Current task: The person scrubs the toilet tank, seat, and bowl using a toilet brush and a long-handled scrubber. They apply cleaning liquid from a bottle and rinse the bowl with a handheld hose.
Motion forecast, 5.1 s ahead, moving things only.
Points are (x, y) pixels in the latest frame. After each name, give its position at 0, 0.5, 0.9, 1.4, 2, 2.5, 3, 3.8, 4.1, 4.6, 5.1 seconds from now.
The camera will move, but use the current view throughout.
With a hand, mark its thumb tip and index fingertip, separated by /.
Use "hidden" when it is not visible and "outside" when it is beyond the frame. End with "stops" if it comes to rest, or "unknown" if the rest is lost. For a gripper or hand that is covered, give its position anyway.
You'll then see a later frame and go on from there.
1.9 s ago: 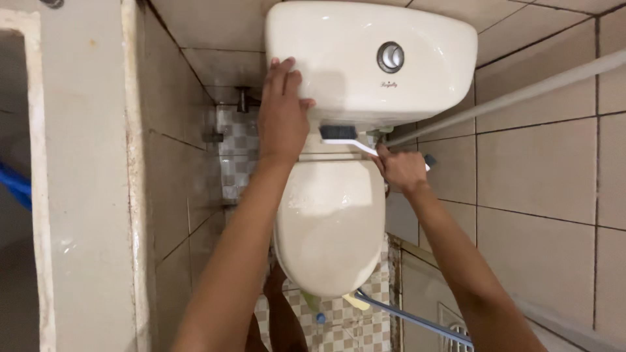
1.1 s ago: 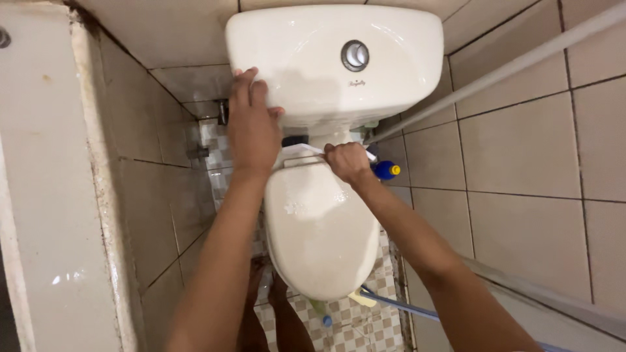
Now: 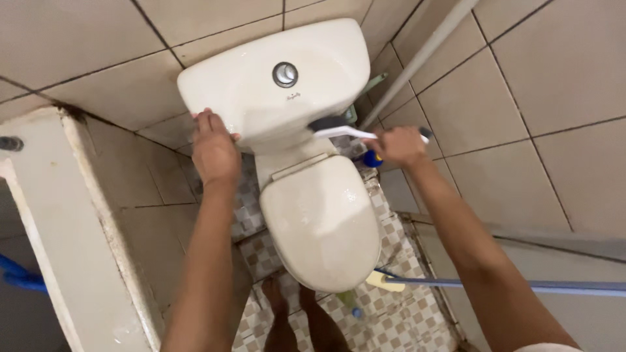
white scrub brush with dark bristles: (368, 135) (309, 156) (350, 150) (392, 114) (365, 127) (345, 149) (323, 183) (223, 126) (230, 128) (236, 135) (247, 120)
left hand: (229, 134)/(215, 115) (336, 105)/(336, 73) (369, 109)/(371, 67) (365, 113)/(369, 67) (366, 112)/(369, 68) (363, 110)/(366, 66) (302, 127)/(297, 119) (228, 128)/(231, 128) (237, 151)/(221, 128) (237, 151)/(226, 124) (252, 146)/(243, 120)
right hand: (365, 142)/(378, 136) (311, 160)/(296, 171) (353, 151)/(336, 168) (395, 115)/(386, 137) (366, 121)/(363, 150) (344, 150)/(340, 157) (325, 187)/(314, 200) (268, 74)/(271, 51) (276, 78)/(279, 46) (278, 80)/(282, 50) (285, 80)/(290, 49)

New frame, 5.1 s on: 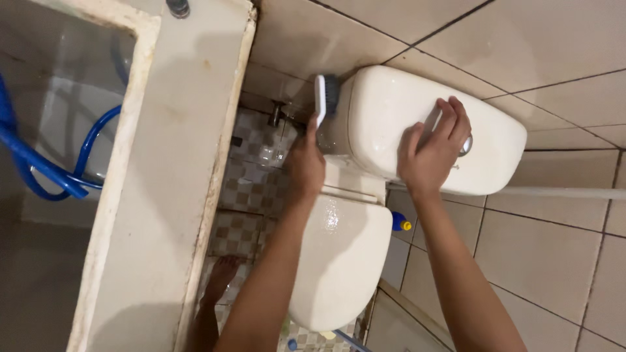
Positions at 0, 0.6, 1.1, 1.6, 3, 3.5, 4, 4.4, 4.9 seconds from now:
white scrub brush with dark bristles: (317, 123) (316, 168) (309, 153) (295, 174) (395, 182) (380, 226) (361, 266) (336, 318) (321, 322)
left hand: (311, 151)/(311, 121) (315, 191)/(311, 164) (311, 173)/(302, 146) (298, 178)/(290, 158) (429, 156)/(445, 133) (434, 160)/(441, 129) (432, 176)/(436, 139) (309, 255)/(314, 234) (277, 288)/(288, 267)
right hand: (418, 125)/(440, 99) (414, 122)/(436, 98) (397, 113)/(417, 89) (391, 109)/(411, 89) (388, 190)/(383, 201) (387, 225)/(376, 243) (363, 274)/(352, 283) (341, 321)/(324, 334) (312, 329)/(291, 336)

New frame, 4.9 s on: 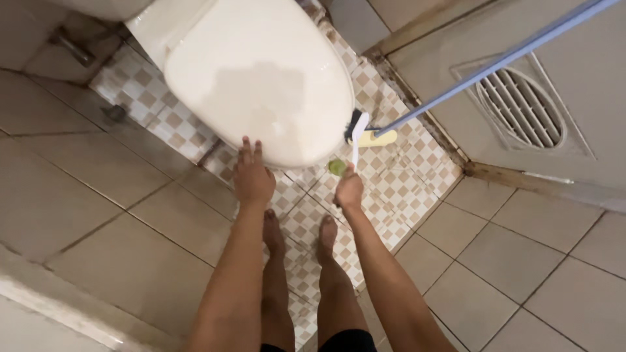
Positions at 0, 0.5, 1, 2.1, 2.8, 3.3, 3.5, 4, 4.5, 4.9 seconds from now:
white scrub brush with dark bristles: (354, 160) (336, 182) (274, 149) (288, 176) (351, 122) (356, 114) (369, 85) outside outside outside
white toilet lid with red sticker: (262, 78) (262, 78) (262, 78) (262, 78) (246, 73) (248, 70) (239, 59) outside outside outside
left hand: (265, 170)/(257, 142) (280, 183)/(277, 175) (281, 180)/(266, 160) (237, 199)/(231, 192) (259, 161)/(258, 164) (247, 153)/(253, 156) (214, 146)/(226, 147) outside/(32, 39) outside outside
right hand: (349, 174)/(336, 197) (340, 193)/(346, 186) (280, 155)/(289, 151) (291, 184)/(304, 176) (339, 128)/(337, 131) (343, 120)/(340, 121) (348, 93)/(350, 93) outside outside outside

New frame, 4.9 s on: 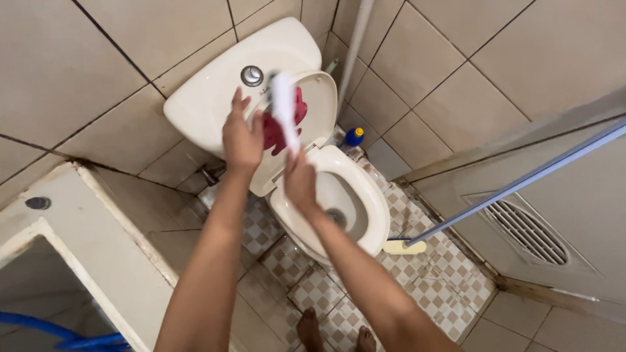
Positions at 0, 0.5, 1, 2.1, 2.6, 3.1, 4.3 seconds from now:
white scrub brush with dark bristles: (292, 143) (327, 119) (327, 126) (259, 170) (263, 205) (342, 246) (374, 309)
white toilet lid with red sticker: (293, 127) (296, 122) (289, 126) (299, 117) (293, 118) (267, 126) (267, 126)
clear bottle of yellow liquid with blue cap: (377, 272) (377, 272) (377, 272) (377, 272) (377, 272) (377, 272) (401, 304)
left hand: (257, 111)/(243, 89) (270, 97)/(275, 81) (271, 96)/(278, 80) (251, 109)/(247, 108) (244, 122)/(244, 118) (321, 230)/(308, 244) (398, 326)/(381, 294)
right hand: (291, 147)/(293, 144) (329, 122)/(314, 137) (331, 122)/(319, 135) (256, 185)/(246, 201) (261, 207)/(257, 222) (350, 257)/(345, 264) (405, 313)/(406, 299)

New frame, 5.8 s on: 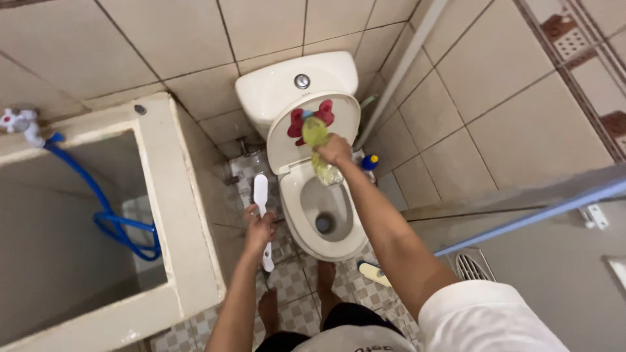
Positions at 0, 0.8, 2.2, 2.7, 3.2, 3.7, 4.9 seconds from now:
white scrub brush with dark bristles: (263, 217) (272, 211) (318, 284) (345, 309) (365, 302) (351, 225) (276, 167)
white toilet lid with red sticker: (311, 127) (311, 127) (311, 127) (311, 127) (311, 127) (311, 127) (321, 143)
clear bottle of yellow liquid with blue cap: (321, 149) (351, 155) (379, 288) (373, 313) (372, 292) stops
left hand: (271, 215)/(258, 206) (279, 204)/(266, 199) (321, 284)/(320, 279) (348, 312)/(347, 309) (366, 305)/(367, 299) (349, 230)/(345, 221) (308, 118)/(319, 107)
right hand: (313, 150)/(324, 143) (348, 154)/(355, 147) (374, 293)/(381, 289) (364, 318)/(374, 318) (356, 313)/(346, 320) (354, 233)/(345, 237) (273, 183)/(268, 187)

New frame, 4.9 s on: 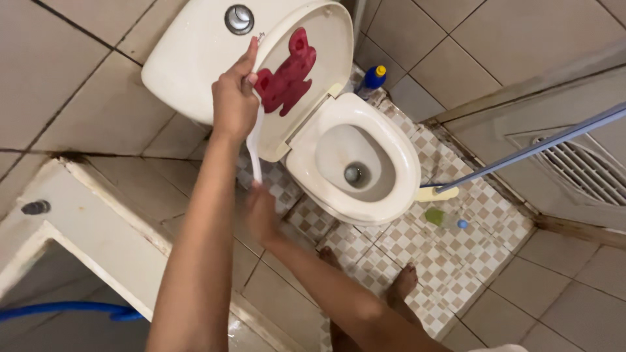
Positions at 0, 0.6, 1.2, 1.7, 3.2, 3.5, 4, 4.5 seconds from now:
white scrub brush with dark bristles: (255, 164) (278, 171) (292, 147) (300, 127) (341, 119) (312, 153) (311, 184) (354, 144)
white toilet lid with red sticker: (298, 78) (301, 73) (307, 80) (308, 75) (304, 61) (304, 63) (305, 69) (306, 68)
left hand: (251, 75)/(256, 40) (255, 76)/(264, 32) (262, 82)/(269, 40) (262, 85)/(270, 44) (263, 94)/(270, 34) (262, 102)/(269, 39) (270, 102)/(271, 46) (267, 104)/(273, 45)
right hand: (263, 190)/(262, 197) (276, 184)/(270, 188) (283, 147)/(275, 162) (296, 135)/(285, 148) (341, 120)/(331, 135) (312, 152)/(303, 167) (303, 197)/(313, 203) (352, 156)/(359, 162)

